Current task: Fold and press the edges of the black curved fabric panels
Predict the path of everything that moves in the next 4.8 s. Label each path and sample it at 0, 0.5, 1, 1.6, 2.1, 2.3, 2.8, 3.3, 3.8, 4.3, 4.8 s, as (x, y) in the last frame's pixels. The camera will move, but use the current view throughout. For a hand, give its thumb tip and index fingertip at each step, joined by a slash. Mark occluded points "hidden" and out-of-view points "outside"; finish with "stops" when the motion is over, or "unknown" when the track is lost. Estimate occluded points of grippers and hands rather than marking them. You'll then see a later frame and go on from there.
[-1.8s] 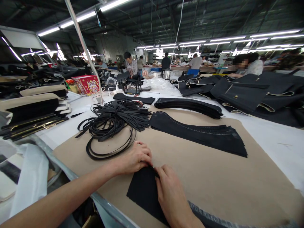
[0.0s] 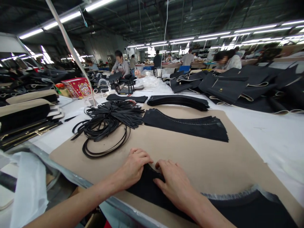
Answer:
black curved fabric panel: (195, 208) (192, 206) (194, 207) (197, 208) (198, 209) (199, 210) (198, 211) (200, 217) (201, 224) (192, 222) (187, 220)
left hand: (142, 164)/(154, 165) (149, 167)/(157, 171) (145, 170)/(158, 173) (147, 176)/(160, 176) (151, 179)/(167, 179) (152, 183)/(167, 180) (168, 193)/(180, 188) (160, 198)/(175, 195) (176, 205)/(190, 199) (166, 203)/(182, 200) (181, 215)/(195, 206)
right hand: (159, 178)/(157, 171) (161, 176)/(157, 174) (163, 178)/(158, 178) (173, 184)/(167, 186) (181, 189)/(172, 191) (185, 192)/(177, 195) (188, 194)/(181, 197) (191, 202)/(186, 205) (198, 207)/(194, 211) (199, 212)/(197, 215) (201, 215)/(201, 220)

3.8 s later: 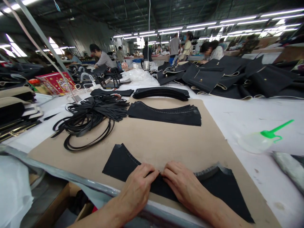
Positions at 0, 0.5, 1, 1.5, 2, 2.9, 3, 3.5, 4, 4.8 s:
black curved fabric panel: (166, 189) (160, 189) (156, 188) (158, 190) (156, 188) stops
left hand: (148, 179)/(161, 173) (140, 178)/(153, 174) (151, 185)/(163, 177) (151, 187)/(166, 181) (164, 198)/(176, 186) (172, 197)/(184, 187) (174, 196)/(184, 189) (182, 203)/(196, 192) (185, 196)/(196, 196) (193, 206)/(201, 195)
right hand: (166, 177)/(163, 181) (167, 181)/(164, 183) (168, 183)/(167, 187) (180, 186)/(181, 193) (182, 188)/(184, 193) (194, 189)/(195, 194) (196, 190)/(197, 194) (197, 194)/(199, 197) (199, 199)/(198, 197) (212, 199)/(211, 203)

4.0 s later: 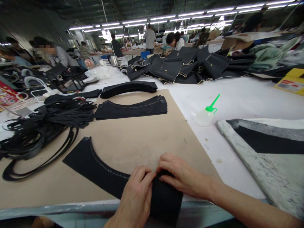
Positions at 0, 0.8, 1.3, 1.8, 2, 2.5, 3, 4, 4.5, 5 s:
black curved fabric panel: (116, 186) (127, 181) (129, 178) (129, 176) (128, 176) (126, 176) (114, 176) (71, 198) (74, 187) (116, 142)
left hand: (149, 181)/(158, 177) (156, 187)/(163, 175) (157, 187)/(166, 173) (157, 188)/(169, 174) (158, 188)/(170, 173) (159, 186)/(173, 175) (159, 190)/(168, 176) (129, 193)/(139, 176) (90, 160)/(93, 150) (84, 140)/(81, 142)
right hand: (162, 179)/(160, 177) (171, 175)/(170, 178) (176, 172)/(171, 177) (184, 175)/(172, 177) (186, 177)/(173, 178) (190, 177)/(173, 172) (198, 182)/(177, 169) (153, 186)/(141, 176) unknown

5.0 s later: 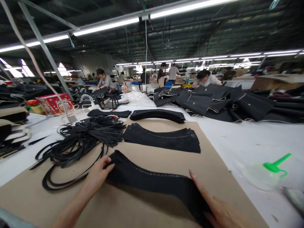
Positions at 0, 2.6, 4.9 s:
black curved fabric panel: (153, 182) (239, 168) (239, 168)
left hand: (115, 164)/(111, 165) outside outside

